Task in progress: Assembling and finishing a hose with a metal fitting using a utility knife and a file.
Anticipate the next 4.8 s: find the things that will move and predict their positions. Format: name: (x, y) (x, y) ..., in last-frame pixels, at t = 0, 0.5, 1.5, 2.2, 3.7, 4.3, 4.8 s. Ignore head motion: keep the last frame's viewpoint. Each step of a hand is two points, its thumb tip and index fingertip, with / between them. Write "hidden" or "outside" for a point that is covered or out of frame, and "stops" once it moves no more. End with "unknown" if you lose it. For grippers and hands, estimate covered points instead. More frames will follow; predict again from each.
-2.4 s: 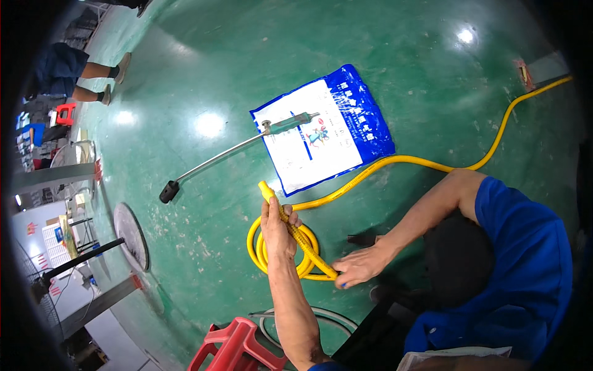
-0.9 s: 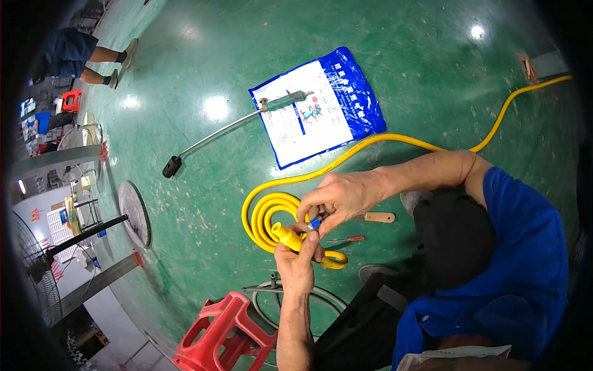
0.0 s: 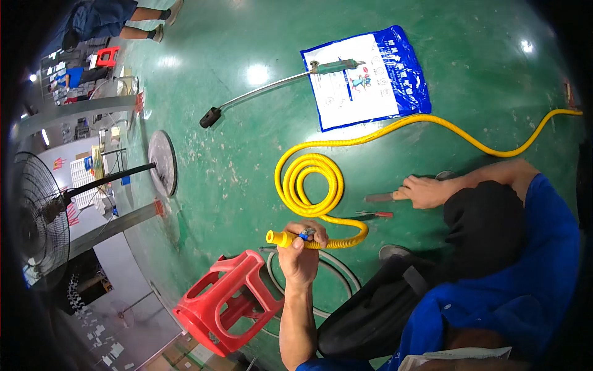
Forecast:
metal hose clamp with blue tab: (307, 235) (307, 241) (309, 240) (312, 240) (318, 249) (325, 258) (326, 257)
flat steel knife with wooden handle: (391, 196) (362, 207) (366, 208) (370, 211) (383, 218) stops
left hand: (299, 242)/(308, 235) (299, 241)/(308, 244) (302, 239)/(308, 244) (306, 242)/(312, 243) (327, 253)/(317, 247) (335, 261)/(323, 255) (335, 263)/(326, 252)
right hand: (412, 200)/(401, 191) (386, 202)/(370, 199) (382, 199)/(372, 195) (391, 219)/(396, 207) (397, 224)/(396, 219) (401, 227)/(401, 220) (406, 229)/(395, 217)

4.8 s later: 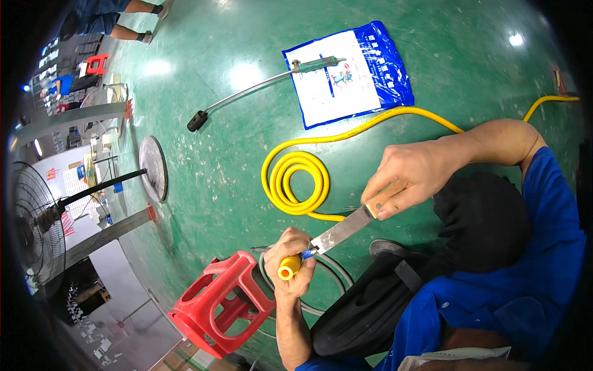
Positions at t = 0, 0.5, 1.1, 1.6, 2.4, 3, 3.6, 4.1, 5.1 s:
metal hose clamp with blue tab: (309, 252) (304, 251) (313, 243) (312, 238) (303, 235) (290, 233) (309, 229) (309, 226) (301, 225)
flat steel knife with wooden handle: (368, 211) (368, 215) (374, 208) (369, 209) (366, 209) (333, 208) (356, 194) (354, 188) (315, 199)
left hand: (318, 258)/(308, 247) (312, 256)/(306, 245) (321, 249)/(313, 243) (317, 242)/(309, 238) (309, 239)/(299, 237) (302, 236)/(292, 237) (318, 234)/(308, 233) (314, 230)/(308, 230) (307, 230)/(300, 229)
right hand: (387, 220)/(376, 209) (390, 222)/(379, 212) (395, 214)/(387, 202) (393, 213)/(378, 198) (381, 220)/(367, 207) (366, 199)/(360, 181) (375, 204)/(386, 188) (370, 195)/(378, 178) (334, 181)/(325, 175)

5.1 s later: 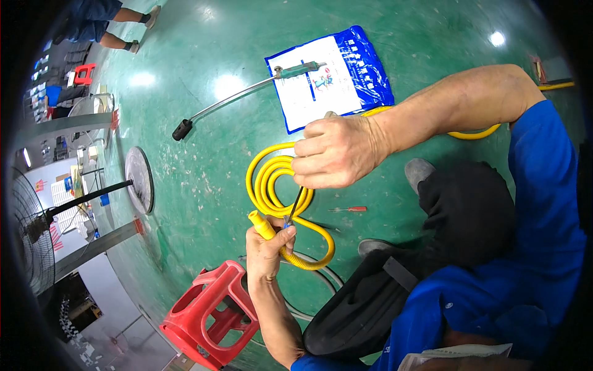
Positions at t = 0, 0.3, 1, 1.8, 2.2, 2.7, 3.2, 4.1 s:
metal hose clamp with blue tab: (287, 224) (284, 228) (291, 223) (268, 221) (274, 221) (294, 227) (272, 215) (278, 226)
flat steel knife with wooden handle: (300, 193) (309, 195) (326, 191) (282, 193) (300, 197) (312, 209) (299, 193) (341, 196)
left hand: (294, 228)/(287, 228) (291, 231)/(283, 232) (297, 229)/(289, 229) (272, 222)/(267, 224) (276, 221)/(269, 218) (293, 227)/(292, 233) (256, 231)/(280, 224) (263, 230)/(283, 237)
right hand: (318, 175)/(308, 169) (330, 198)/(341, 180) (336, 191)/(344, 174) (296, 184)/(294, 175) (312, 194)/(311, 184) (327, 207)/(334, 198) (304, 190)/(320, 193) (315, 209)/(343, 213)

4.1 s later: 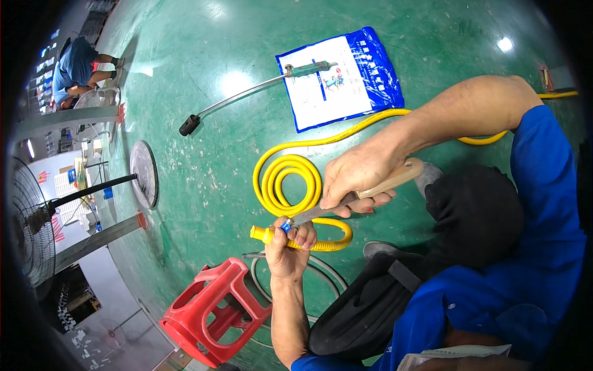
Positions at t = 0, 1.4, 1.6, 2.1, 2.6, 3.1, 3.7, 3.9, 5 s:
metal hose clamp with blue tab: (286, 225) (297, 225) (296, 218) (315, 232) (305, 222) (305, 226) (306, 222) (296, 215) (324, 206)
flat steel knife with wooden handle: (352, 197) (325, 211) (315, 204) (374, 209) (325, 211) (373, 210) (323, 218) (309, 213) (408, 192)
left hand: (271, 229)/(291, 237) (286, 219)/(292, 232) (281, 212)/(290, 229) (305, 228)/(309, 240) (293, 217)/(298, 231) (291, 218)/(298, 230) (294, 218)/(301, 229) (287, 212)/(293, 222) (320, 213)/(326, 210)
right hand: (326, 209)/(353, 214) (330, 215)/(356, 202) (334, 197)/(338, 181) (336, 223)/(352, 231) (334, 208)/(341, 193) (319, 219)/(337, 222) (331, 218)/(337, 206) (328, 206)/(332, 199) (330, 208)/(320, 206)

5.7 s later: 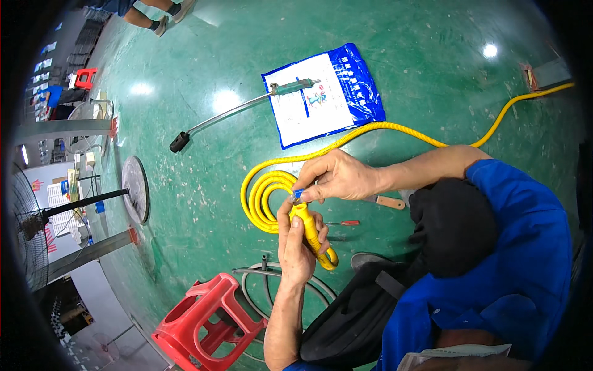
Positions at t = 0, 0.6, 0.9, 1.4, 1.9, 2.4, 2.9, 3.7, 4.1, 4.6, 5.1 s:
metal hose clamp with blue tab: (298, 196) (299, 201) (295, 200) (310, 207) (322, 212) (314, 204) (321, 218) (287, 214) (276, 223) (275, 225) (265, 229)
flat steel knife with wooden handle: (380, 200) (380, 200) (380, 200) (380, 200) (380, 200) (380, 200) (380, 200) (380, 200) (370, 200) (324, 177) (306, 212)
left hand: (295, 215)/(298, 196) (293, 214)/(293, 200) (288, 211)/(289, 199) (295, 215)/(308, 204) (311, 216)/(320, 218) (309, 219)/(319, 212) (312, 222)/(325, 221) (285, 218)/(284, 204) (270, 227)/(270, 215) (265, 230)/(268, 221) (253, 229)/(260, 219)
right hand: (305, 198)/(295, 190) (311, 206)/(297, 197) (303, 207)/(294, 194) (326, 217)/(305, 203) (335, 222)/(315, 213) (331, 213)/(303, 201) (331, 218)/(309, 212) (328, 209)/(316, 180) (376, 205)/(372, 196) (322, 184)/(323, 194) (303, 216)/(304, 224)

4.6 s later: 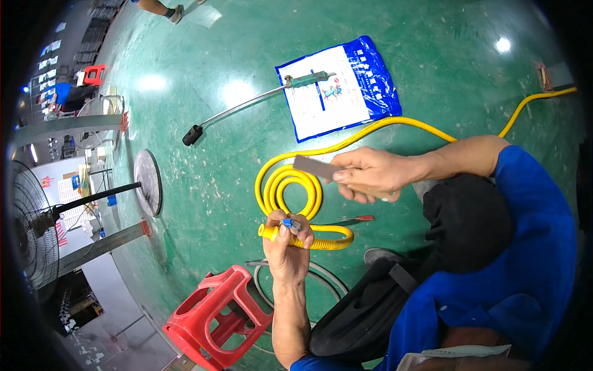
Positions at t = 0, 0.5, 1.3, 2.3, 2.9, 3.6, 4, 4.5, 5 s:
yellow corrugated hose: (290, 173) (291, 171) (289, 169) (273, 188) (269, 195) (284, 177) stops
metal hose clamp with blue tab: (291, 224) (280, 227) (283, 220) (299, 211) (303, 217) (271, 244) (273, 239) (274, 232) (275, 231)
flat steel knife with wooden handle: (341, 175) (324, 209) (323, 186) (312, 187) (310, 205) (327, 237) (330, 232) (328, 222) (324, 220)
left hand: (282, 229)/(284, 219) (268, 227)/(276, 216) (276, 227)/(275, 213) (295, 226)/(292, 212) (310, 226)/(306, 225) (254, 243)/(270, 250) (259, 239)/(275, 244) (260, 232)/(276, 239) (261, 231)/(279, 240)
right hand: (339, 182)/(339, 192) (319, 214)/(320, 222) (322, 211)/(315, 203) (299, 200)/(289, 196) (302, 205)/(288, 199) (330, 236)/(326, 241) (327, 234)/(323, 241) (327, 221)/(332, 228) (324, 218)/(335, 224)

